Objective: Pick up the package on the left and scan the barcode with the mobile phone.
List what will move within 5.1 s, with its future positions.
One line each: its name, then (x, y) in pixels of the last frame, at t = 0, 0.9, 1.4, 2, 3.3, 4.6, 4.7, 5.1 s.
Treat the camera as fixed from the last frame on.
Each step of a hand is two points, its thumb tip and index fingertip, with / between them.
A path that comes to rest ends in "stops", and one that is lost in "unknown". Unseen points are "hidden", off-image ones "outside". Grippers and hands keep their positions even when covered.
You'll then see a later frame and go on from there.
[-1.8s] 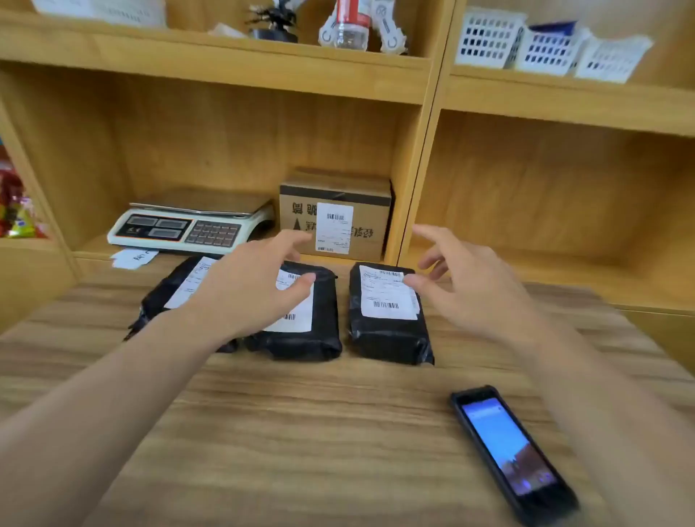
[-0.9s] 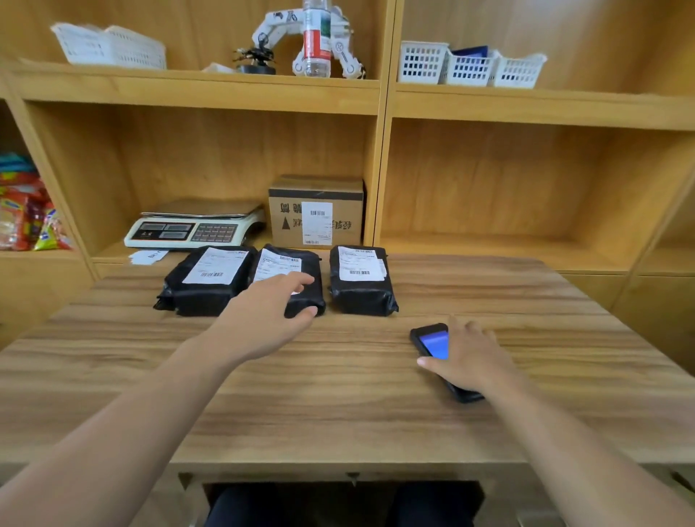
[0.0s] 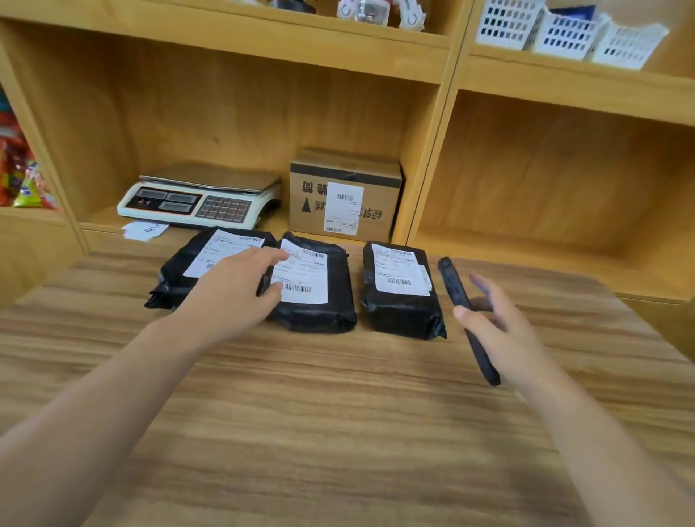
black mobile phone: (469, 322) (369, 277) (301, 280) (311, 269) (316, 248) (313, 264) (313, 265) (309, 260)
black package with white label: (208, 267) (208, 267) (208, 267) (214, 267) (224, 187) (230, 163) (229, 162) (224, 165)
left hand: (280, 282)/(285, 250) (212, 260)/(214, 237) (223, 234)/(223, 217) (219, 250)/(196, 237) (220, 188)/(193, 152) (224, 174)/(191, 118) (224, 174)/(188, 116) (213, 172)/(182, 124)
right hand: (457, 305)/(467, 271) (347, 282)/(379, 230) (281, 288)/(303, 250) (290, 278)/(314, 234) (293, 263)/(309, 220) (286, 272)/(305, 230) stops

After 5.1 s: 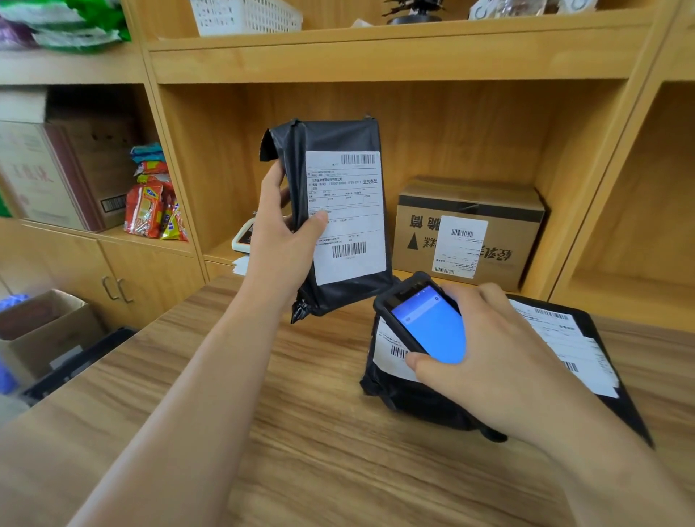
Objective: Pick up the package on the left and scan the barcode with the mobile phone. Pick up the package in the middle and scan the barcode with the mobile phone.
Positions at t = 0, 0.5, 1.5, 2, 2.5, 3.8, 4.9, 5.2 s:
black mobile phone: (442, 346) (453, 334) (460, 326) (473, 319) (508, 303) (503, 306) (458, 337) (446, 349)
black package with white label: (335, 215) (319, 279) (312, 329) (324, 332) stops
black package with white label: (409, 367) (409, 367) (409, 367) (409, 367) (409, 367) (417, 334) (356, 198) (351, 188)
left hand: (320, 214)/(291, 161) (298, 254)/(313, 234) (296, 299)/(305, 300) (315, 261)/(303, 245) (401, 308)/(397, 261) (391, 308)/(378, 306) (323, 204)/(311, 223) (318, 201)/(303, 221)
right hand: (401, 356)/(428, 287) (408, 343)/(438, 277) (413, 335)/(447, 266) (427, 328)/(457, 260) (464, 309)/(491, 243) (457, 312)/(484, 250) (410, 343)/(440, 284) (400, 357)/(422, 290)

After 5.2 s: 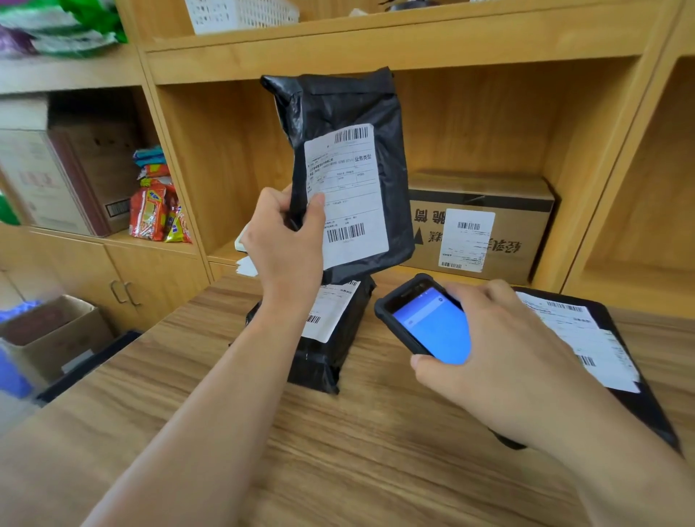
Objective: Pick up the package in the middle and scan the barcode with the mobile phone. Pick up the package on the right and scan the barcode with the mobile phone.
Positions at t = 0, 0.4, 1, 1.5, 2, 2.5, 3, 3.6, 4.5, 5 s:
black mobile phone: (453, 346) (451, 344) (452, 340) (482, 321) (526, 296) (544, 291) (538, 290) (548, 292) outside outside
black package with white label: (346, 177) (346, 177) (347, 182) (376, 218) (423, 273) (433, 330) (427, 344) (470, 361) stops
black package with white label: (586, 356) (586, 356) (586, 356) (586, 356) (586, 356) (586, 356) (586, 356) (586, 356) (586, 356) (651, 394)
left hand: (317, 195)/(302, 216) (316, 193)/(298, 214) (309, 192)/(297, 213) (334, 211)/(321, 227) (378, 248)/(367, 254) (393, 289)/(386, 286) (391, 312)/(383, 297) (388, 288)/(392, 267) (522, 327)/(524, 291) (531, 346)/(534, 335)
right hand: (404, 355)/(427, 284) (403, 357)/(429, 291) (408, 349)/(436, 285) (433, 330)/(459, 270) (480, 307)/(500, 243) (499, 295)/(522, 228) (495, 294)/(523, 230) (505, 294)/(525, 241) (676, 347)/(693, 314) (671, 343)/(686, 311)

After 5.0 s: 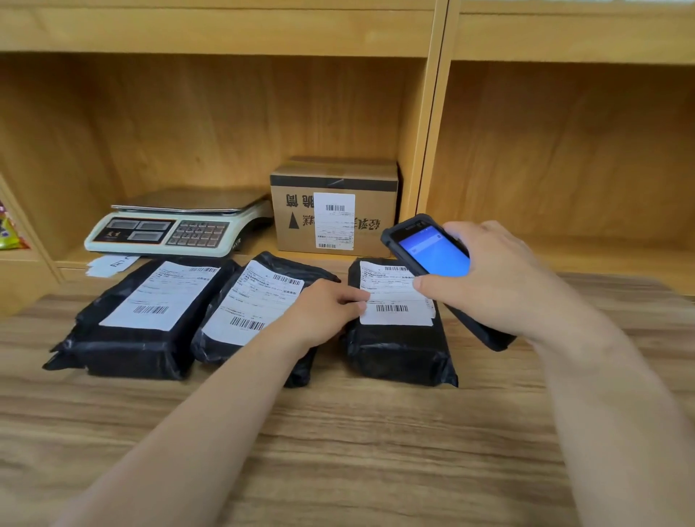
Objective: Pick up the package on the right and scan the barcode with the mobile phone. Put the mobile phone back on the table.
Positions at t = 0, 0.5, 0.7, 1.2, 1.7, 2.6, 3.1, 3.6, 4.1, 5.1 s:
black mobile phone: (447, 278) (449, 276) (448, 277) (438, 277) (419, 291) (423, 288) (431, 279) (441, 270) (447, 268) (445, 273)
black package with white label: (399, 319) (382, 300) (373, 277) (331, 195) (302, 162) (300, 167) (299, 191) (357, 240) (390, 291) (393, 322)
left hand: (362, 304)/(368, 294) (358, 291)/(352, 267) (345, 272)/(341, 246) (315, 241)/(295, 192) (292, 227)/(273, 176) (291, 228)/(274, 180) (293, 229)/(265, 187) (330, 260)/(316, 225) (359, 295)/(354, 266) (364, 318)/(360, 292)
right hand: (417, 279)/(432, 256) (419, 274)/(433, 248) (417, 277)/(433, 254) (406, 280)/(420, 246) (384, 300)/(400, 257) (388, 289)/(405, 249) (393, 282)/(413, 234) (406, 270)/(426, 224) (411, 267)/(432, 218) (409, 270)/(430, 228)

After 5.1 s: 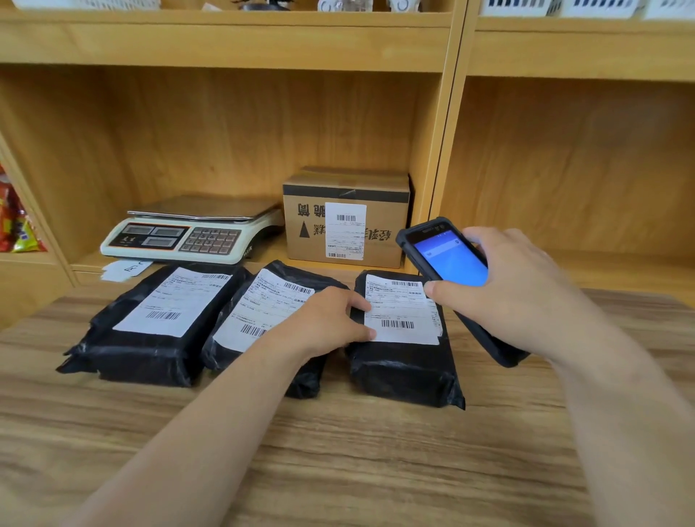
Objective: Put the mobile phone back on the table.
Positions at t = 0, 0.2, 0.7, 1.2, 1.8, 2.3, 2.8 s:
black mobile phone: (463, 287) (457, 291) (449, 317) (514, 423) outside outside outside
left hand: (377, 330)/(372, 303) (361, 296)/(362, 273) (363, 283)/(364, 252) (380, 299)/(376, 255) (428, 327)/(419, 304) (427, 329)/(418, 298) (408, 324)/(411, 274)
right hand: (425, 283)/(446, 241) (421, 289)/(441, 246) (416, 314)/(442, 269) (465, 402)/(505, 377) (504, 500)/(566, 484) (498, 508)/(562, 489) (495, 468)/(530, 403)

